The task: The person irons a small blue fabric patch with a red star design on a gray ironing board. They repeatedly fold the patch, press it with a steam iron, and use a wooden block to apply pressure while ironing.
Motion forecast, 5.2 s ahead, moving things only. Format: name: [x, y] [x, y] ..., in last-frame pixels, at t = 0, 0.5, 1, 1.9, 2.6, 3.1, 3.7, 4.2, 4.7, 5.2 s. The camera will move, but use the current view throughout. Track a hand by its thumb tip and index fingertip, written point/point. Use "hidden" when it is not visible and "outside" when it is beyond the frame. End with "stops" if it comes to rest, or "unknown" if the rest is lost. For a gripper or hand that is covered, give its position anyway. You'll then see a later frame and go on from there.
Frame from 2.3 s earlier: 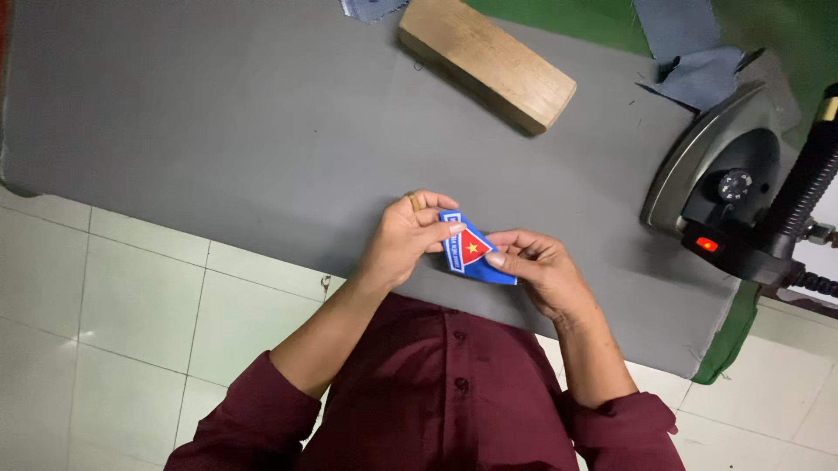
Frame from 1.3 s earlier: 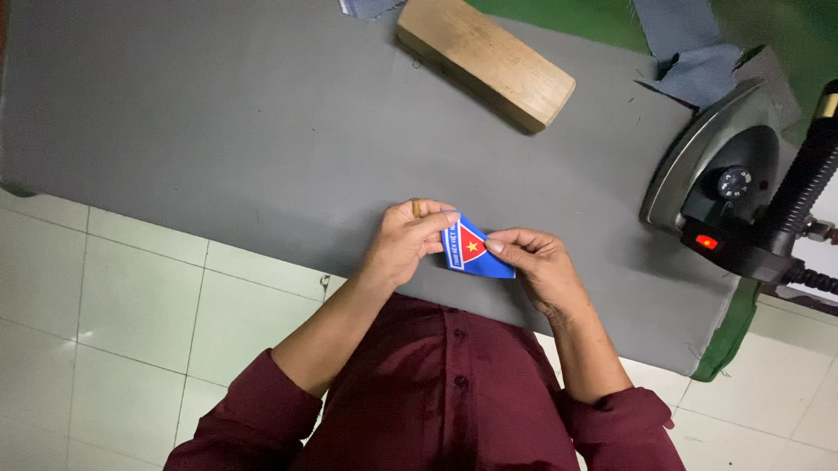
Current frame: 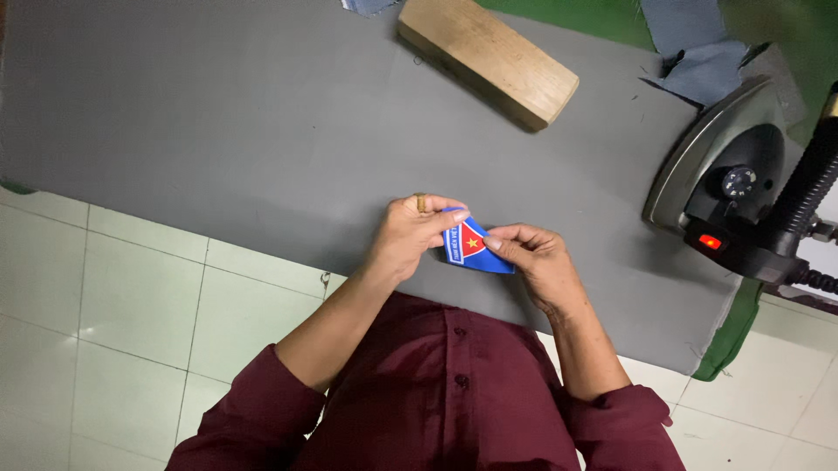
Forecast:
blue fabric patch with red star design: [471, 246] [465, 243] [463, 248] [457, 225] [464, 221] [469, 226] [465, 231] stops
left hand: [463, 214]/[463, 206] [459, 210]/[456, 203] [455, 211]/[451, 207] [461, 197]/[459, 190] [460, 214]/[455, 203] [466, 218]/[465, 206] [467, 220]/[470, 208] [458, 209]/[457, 203] [452, 196]/[449, 193] [452, 198]/[449, 196]
right hand: [482, 242]/[484, 233] [480, 246]/[482, 238] [479, 249]/[480, 247] [471, 230]/[493, 230] [467, 225]/[473, 220] [471, 226]/[473, 219] [468, 229]/[468, 223] [471, 227]/[472, 221] [479, 236]/[483, 228] [483, 237]/[488, 233]

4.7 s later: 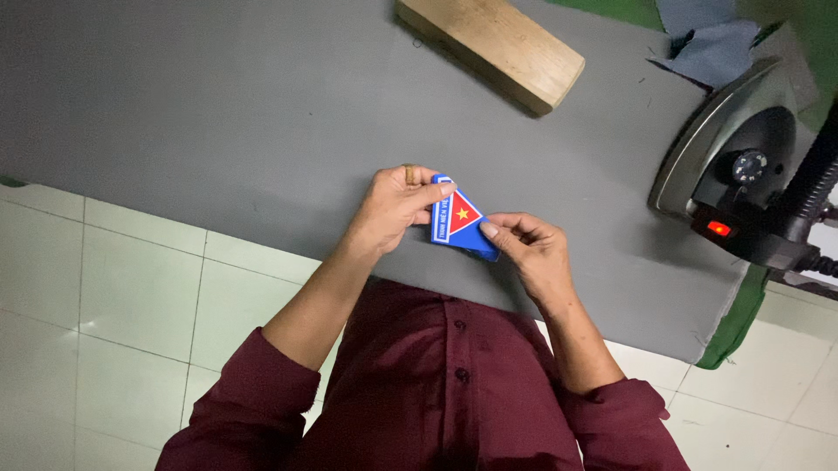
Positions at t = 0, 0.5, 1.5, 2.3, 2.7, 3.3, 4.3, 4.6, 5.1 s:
black steam iron: [753, 165] [753, 165] [753, 165] [753, 165] [753, 163] [552, 272] [531, 241] [534, 244] [536, 248]
left hand: [451, 185]/[449, 183] [452, 188]/[449, 186] [457, 187]/[456, 186] [464, 219]/[464, 188] [464, 217]/[462, 183] [464, 218]/[463, 189] [446, 204]/[457, 184] [436, 192]/[460, 168] [436, 202]/[457, 164]
right hand: [480, 227]/[484, 219] [484, 227]/[489, 223] [488, 248]/[470, 222] [480, 249]/[478, 232] [837, 111]/[810, 114] [511, 282]/[554, 275] [495, 241]/[538, 233] stops

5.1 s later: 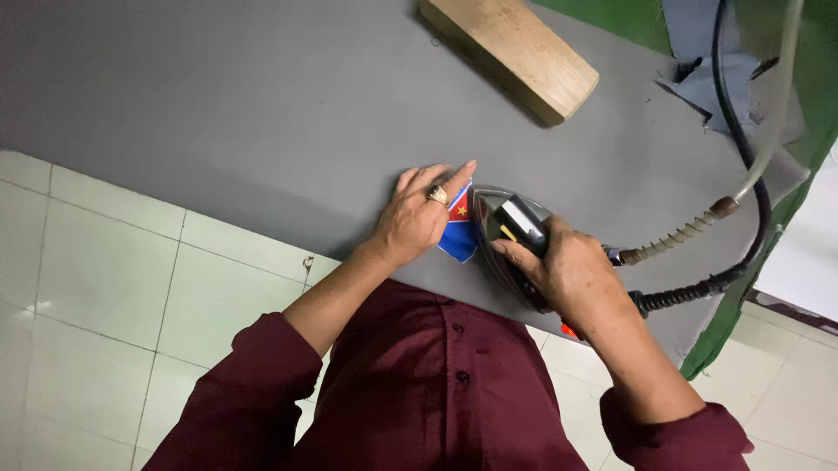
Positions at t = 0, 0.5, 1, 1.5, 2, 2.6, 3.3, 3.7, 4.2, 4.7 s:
blue fabric patch with red star design: [457, 221] [462, 221] [460, 220] [462, 220] [462, 223] [450, 222] [456, 219] [472, 208] [470, 204] [485, 223]
black steam iron: [541, 253] [544, 264] [555, 275] [610, 269] [734, 224] stops
wooden block: [509, 55] [509, 55] [509, 55] [509, 55] [508, 35] [494, 173] [548, 41] stops
left hand: [443, 200]/[469, 163] [461, 235]/[481, 185] [465, 241]/[484, 195] [471, 250]/[485, 209] [469, 254]/[477, 200] [399, 213]/[399, 194] [463, 200]/[476, 186] [472, 197]/[472, 175] [468, 208]/[459, 190] [477, 218]/[473, 211]
right hand: [501, 249]/[541, 243] [507, 268]/[544, 259] [519, 297]/[550, 277] [583, 297]/[600, 270] [499, 93]/[508, 36] [476, 203]/[502, 150] [521, 210]/[526, 218] [485, 251]/[484, 239] [497, 220]/[500, 207] [504, 239]/[512, 219]

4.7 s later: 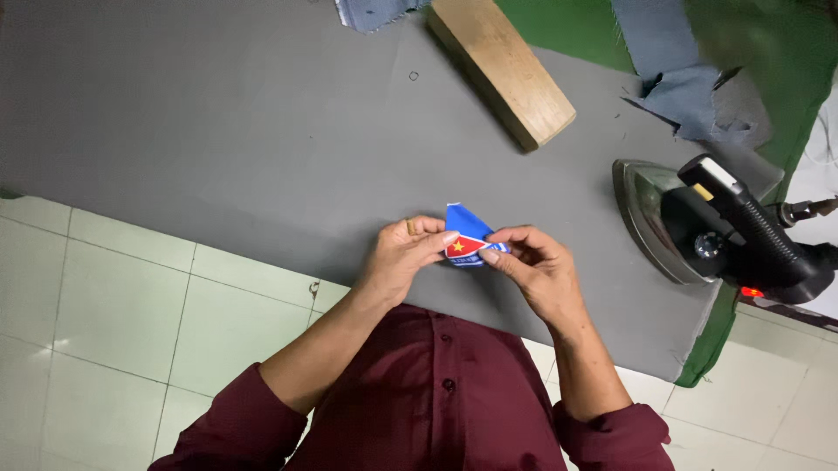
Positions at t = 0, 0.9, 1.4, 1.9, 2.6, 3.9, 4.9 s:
blue fabric patch with red star design: [466, 239] [473, 249] [471, 247] [468, 249] [464, 246] [471, 244] [462, 258]
left hand: [458, 236]/[455, 229] [464, 256]/[454, 241] [469, 253]/[470, 222] [467, 256]/[473, 219] [461, 251]/[468, 219] [470, 248]/[472, 220] [460, 251]/[458, 238]
right hand: [485, 254]/[492, 235] [486, 258]/[492, 246] [485, 271]/[499, 217] [483, 264]/[496, 212] [481, 254]/[496, 227] [479, 257]/[484, 245] [484, 261]/[486, 252]

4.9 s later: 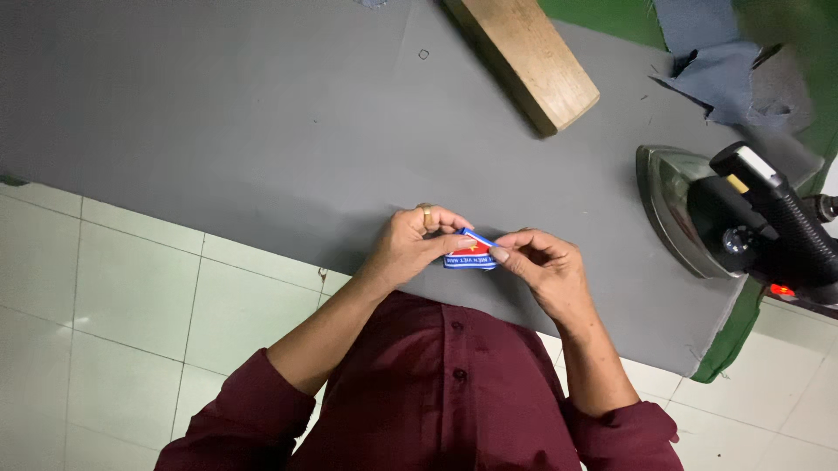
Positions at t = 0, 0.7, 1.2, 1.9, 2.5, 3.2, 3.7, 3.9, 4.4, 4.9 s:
blue fabric patch with red star design: [471, 250] [470, 247] [453, 251] [451, 239] [454, 240] [456, 243] [456, 244] [458, 244] [456, 245] [451, 242]
left hand: [470, 243]/[468, 229] [466, 229]/[469, 221] [455, 225]/[455, 221] [451, 208]/[448, 207] [454, 227]/[453, 224] [454, 250]/[461, 239] [451, 249]/[466, 239] [449, 246]/[467, 243] [444, 248]/[463, 246] [458, 255]/[462, 237]
right hand: [494, 254]/[497, 244] [492, 254]/[495, 243] [478, 257]/[474, 262] [484, 258]/[464, 237] [487, 256]/[461, 231] [480, 260]/[462, 236] [479, 280]/[473, 271] [477, 281]/[473, 273] [475, 277]/[471, 268] [474, 276]/[465, 260]

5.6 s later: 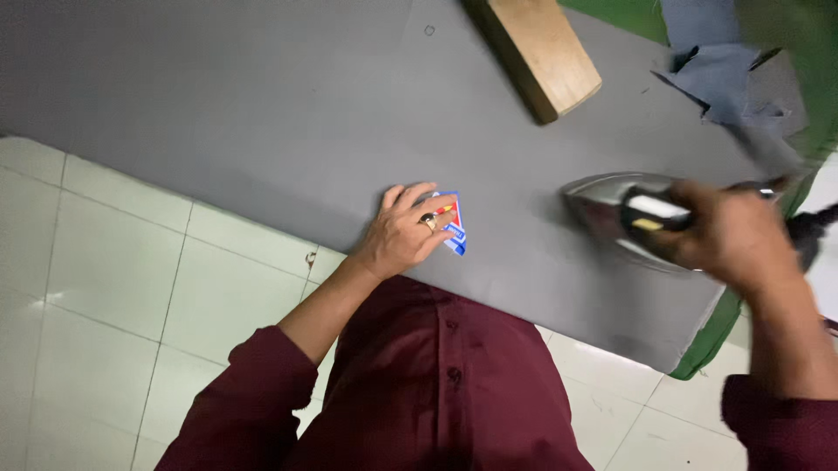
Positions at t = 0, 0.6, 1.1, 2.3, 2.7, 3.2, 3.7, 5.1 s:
black steam iron: [674, 222] [567, 223] [563, 218] [571, 211] [571, 210] [562, 211] [556, 212] [770, 170]
left hand: [454, 231]/[453, 219] [453, 234]/[454, 215] [454, 235]/[449, 213] [454, 232]/[456, 200] [453, 232]/[457, 198] [450, 235]/[449, 209] [477, 252]/[462, 207] [471, 272]/[474, 210]
right hand: [646, 236]/[665, 207] [533, 248]/[537, 225] [525, 243]/[537, 214] [541, 239]/[533, 206] [541, 241]/[533, 210] [528, 234]/[533, 207] [526, 216]/[536, 191] [805, 115]/outside

